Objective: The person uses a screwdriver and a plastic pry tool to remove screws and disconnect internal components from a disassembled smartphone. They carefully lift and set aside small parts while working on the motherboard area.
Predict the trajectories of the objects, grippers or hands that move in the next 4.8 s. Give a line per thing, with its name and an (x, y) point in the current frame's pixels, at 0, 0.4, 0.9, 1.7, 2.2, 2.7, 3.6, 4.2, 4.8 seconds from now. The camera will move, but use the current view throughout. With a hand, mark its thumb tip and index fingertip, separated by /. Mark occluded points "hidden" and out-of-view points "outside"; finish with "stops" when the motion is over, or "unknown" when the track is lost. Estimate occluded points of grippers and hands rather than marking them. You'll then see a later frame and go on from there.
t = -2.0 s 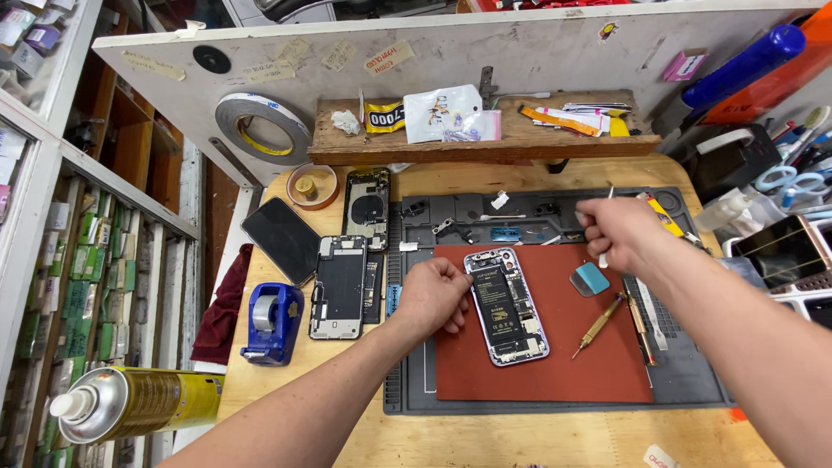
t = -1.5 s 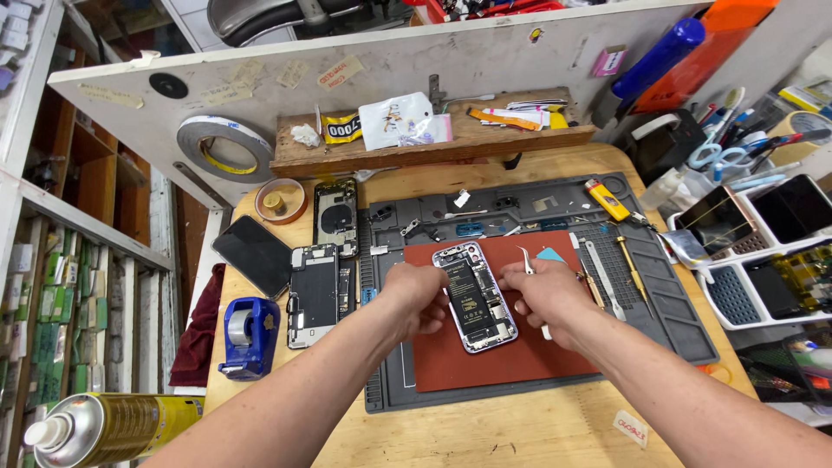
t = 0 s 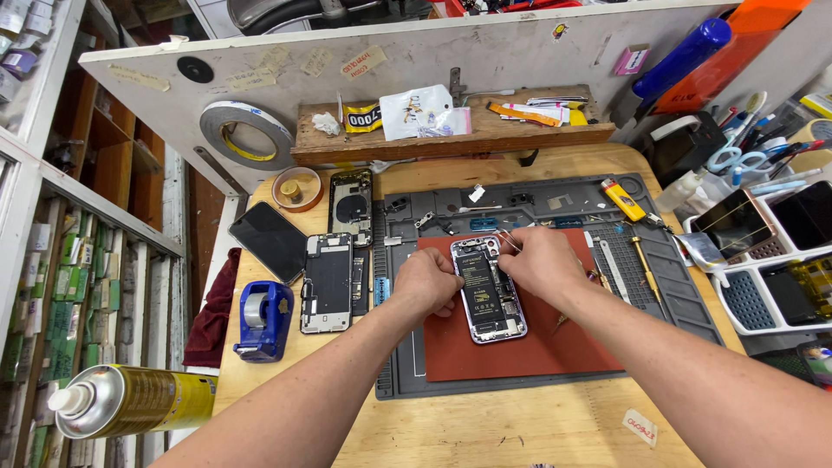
curved metal tweezers: (523, 255) hidden hidden (509, 241) (529, 240) (521, 253) (508, 265) (472, 271) (537, 272)
left hand: (462, 282)/(451, 280) (462, 283)/(450, 281) (463, 284)/(450, 282) (462, 284)/(450, 282) (458, 266)/(452, 267) (466, 250)/(467, 253) stops
right hand: (507, 261)/(508, 257) (500, 264)/(502, 254) (499, 260)/(502, 249) (492, 244)/(496, 241) (503, 242)/(502, 244) (498, 258)/(501, 250) (491, 267)/(484, 260) (469, 284)/(457, 278) (515, 262)/(511, 254)

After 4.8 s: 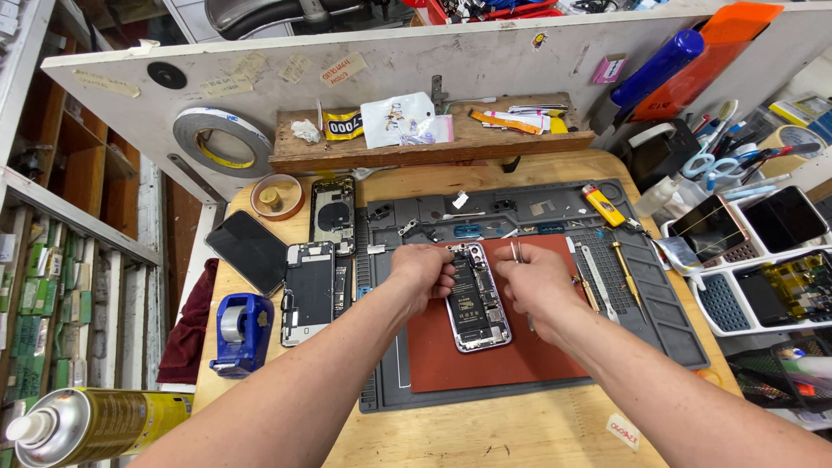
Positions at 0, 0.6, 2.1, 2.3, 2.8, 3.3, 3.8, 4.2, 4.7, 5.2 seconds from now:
curved metal tweezers: (521, 276) (506, 265) (510, 267) (511, 271) (502, 266) (494, 262) (495, 260) (495, 253) (492, 245) (500, 240)
right hand: (500, 266)/(496, 258) (481, 269)/(477, 263) (479, 258)/(473, 250) (481, 262)/(472, 254) (481, 261)/(476, 250) (475, 272)/(471, 263) (477, 274)/(479, 261) (472, 266)/(472, 256) (476, 258)/(472, 253) (483, 252)/(480, 249)

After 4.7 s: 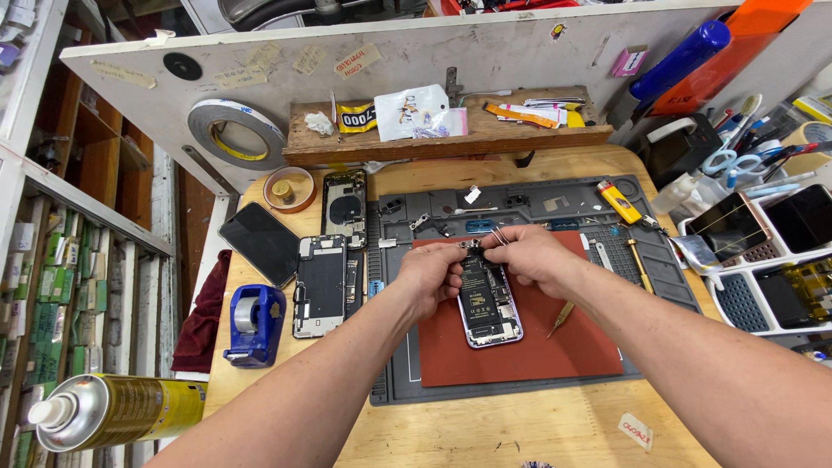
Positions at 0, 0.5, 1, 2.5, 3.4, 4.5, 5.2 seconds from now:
curved metal tweezers: (504, 242) (513, 237) (545, 252) (590, 223) (511, 252) (509, 278) (510, 276)
small metal phone bracket: (469, 244) (472, 244) (492, 218) hidden hidden hidden hidden
left hand: (463, 250)/(464, 254) (459, 250)/(458, 255) (487, 226)/(481, 237) (435, 257)/(438, 264) (451, 288)/(443, 288) stops
right hand: (488, 255)/(483, 250) (495, 249)/(492, 247) (517, 231)/(519, 228) (568, 221)/(570, 222) (499, 260)/(498, 248) (506, 285)/(502, 270) (506, 283)/(504, 268)

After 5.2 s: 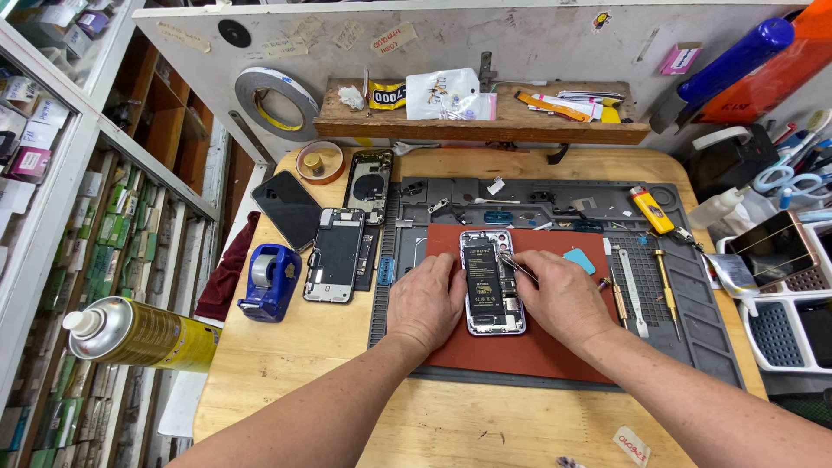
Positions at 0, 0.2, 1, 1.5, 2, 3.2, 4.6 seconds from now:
left hand: (463, 270)/(451, 273) (464, 272)/(452, 271) (465, 270)/(453, 271) (463, 272)/(451, 272) (464, 272)/(453, 272) (485, 256)/(480, 249) (493, 254)/(492, 252)

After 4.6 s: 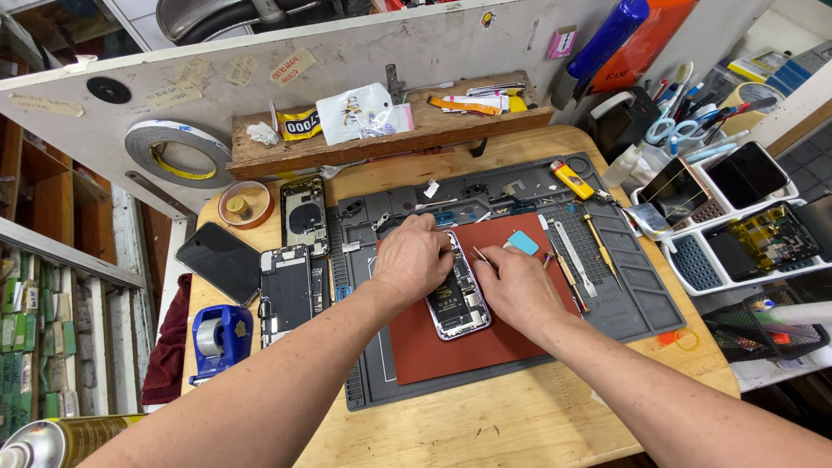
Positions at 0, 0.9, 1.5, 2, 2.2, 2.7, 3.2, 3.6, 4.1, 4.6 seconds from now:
curved metal tweezers: (485, 260) (466, 260) (468, 262) stops

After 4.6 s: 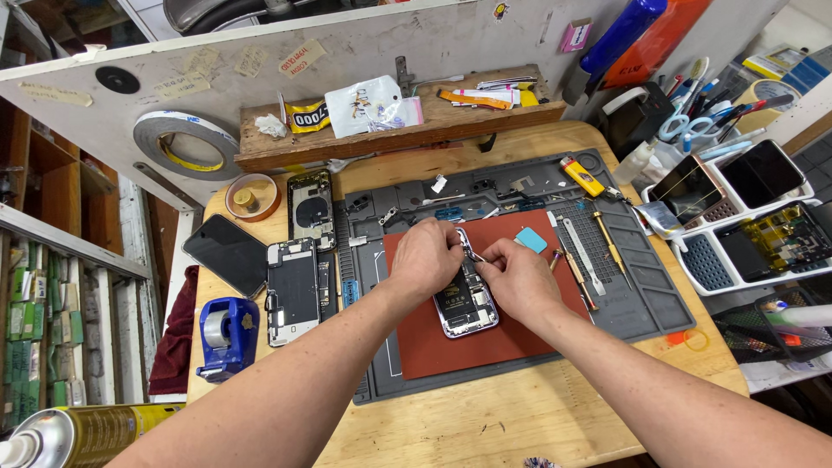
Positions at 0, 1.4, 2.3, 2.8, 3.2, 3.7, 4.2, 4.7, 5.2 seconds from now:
curved metal tweezers: (480, 257) (476, 263) (483, 259) (483, 257) (482, 252) (476, 245) (476, 246) (474, 246) (494, 271)
right hand: (479, 267)/(484, 265) (478, 271)/(482, 268) (487, 264)/(490, 262) (482, 265)/(486, 262) (486, 258)/(487, 252) (485, 249)/(484, 242) (485, 251)/(482, 243) (484, 249)/(484, 244) (481, 282)/(492, 278)

